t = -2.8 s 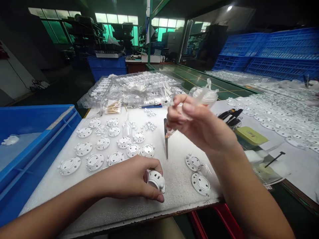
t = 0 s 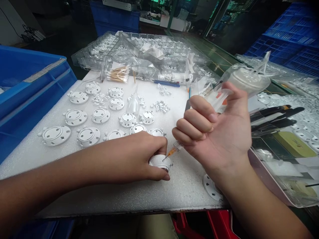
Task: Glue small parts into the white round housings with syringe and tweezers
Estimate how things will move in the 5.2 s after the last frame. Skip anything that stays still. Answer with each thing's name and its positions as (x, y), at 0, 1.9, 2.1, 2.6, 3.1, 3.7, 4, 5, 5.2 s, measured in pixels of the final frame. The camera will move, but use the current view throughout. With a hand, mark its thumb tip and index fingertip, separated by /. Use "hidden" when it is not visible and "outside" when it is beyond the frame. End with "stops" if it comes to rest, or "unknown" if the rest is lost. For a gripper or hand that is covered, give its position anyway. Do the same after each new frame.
white round housing: (160, 163) (160, 164) (157, 175) (157, 178) stops
clear glue syringe: (202, 119) (240, 98) (238, 123) (174, 150) stops
metal tweezers: (187, 106) (187, 106) (187, 106) (187, 106) (179, 121) (213, 94) (209, 98) (204, 100) (204, 100)
left hand: (171, 176)/(155, 163) (173, 183)/(155, 162) (168, 197)/(154, 173) (163, 203)/(159, 179) (166, 204)/(160, 178) (158, 188)/(154, 181) (157, 186)/(153, 180) (155, 186)/(157, 182) (155, 184)/(157, 182)

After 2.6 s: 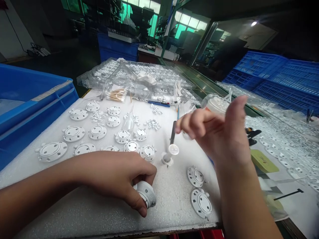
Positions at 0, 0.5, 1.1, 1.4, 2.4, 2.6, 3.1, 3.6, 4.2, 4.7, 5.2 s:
white round housing: (145, 194) (144, 194) (144, 193) (144, 193) (145, 193) (145, 193) (151, 186) (157, 179) (157, 183) (156, 184) (152, 171)
metal tweezers: (172, 137) (166, 139) (193, 117) (190, 120) (187, 121) (187, 121) (210, 128) (192, 143) (192, 144) (198, 142) (222, 152)
tiny dark metal part: hidden hidden hidden hidden hidden hidden (182, 156) (168, 175) (162, 176) (159, 182) (152, 169)
left hand: (150, 217)/(148, 195) (152, 218)/(148, 194) (146, 204)/(143, 197) (146, 202)/(141, 196) (143, 202)/(146, 198) (143, 200)/(145, 198) (158, 200)/(148, 191) (169, 194)/(157, 184) (166, 198)/(155, 190) (165, 198)/(156, 188) (159, 183)/(149, 177)
right hand: (230, 95)/(194, 138) (163, 151)/(171, 158) (180, 127)/(182, 129) (179, 128)/(181, 130) (178, 129)/(179, 131) (179, 128)/(180, 131) (193, 143)/(193, 148) (176, 159)/(176, 165) (173, 163)/(170, 168) (179, 164)/(176, 164) (204, 168)/(197, 163)

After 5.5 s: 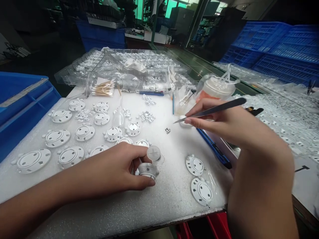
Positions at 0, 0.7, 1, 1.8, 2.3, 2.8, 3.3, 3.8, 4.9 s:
metal tweezers: (209, 111) (192, 122) (192, 123) (192, 124) (192, 124) (192, 125) (192, 125) (192, 126) (195, 129)
right hand: (187, 122)/(189, 121) (182, 129)/(183, 129) (182, 129)/(182, 129) (183, 130)/(183, 130) (182, 130)/(184, 131) (181, 130)/(182, 132) (184, 131)/(183, 132) (182, 131)/(181, 132) (183, 140)/(184, 139)

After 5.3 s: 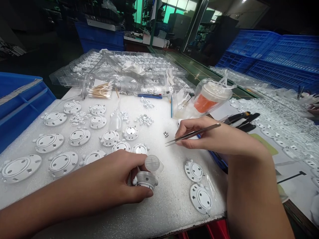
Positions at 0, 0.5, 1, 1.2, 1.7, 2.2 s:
metal tweezers: (193, 134) (200, 142) (181, 151) (179, 151) (176, 150) (189, 149)
tiny dark metal part: (166, 145) (167, 170) (152, 185) (150, 184) (146, 184) (148, 180)
left hand: (153, 192)/(147, 188) (155, 188)/(144, 184) (161, 198)/(148, 185) (160, 198)/(149, 185) (160, 197)/(147, 187) (156, 197)/(144, 185)
right hand: (181, 145)/(182, 144) (187, 158)/(187, 152) (170, 170)/(171, 163) (168, 170)/(171, 162) (163, 167)/(171, 161) (175, 167)/(176, 161)

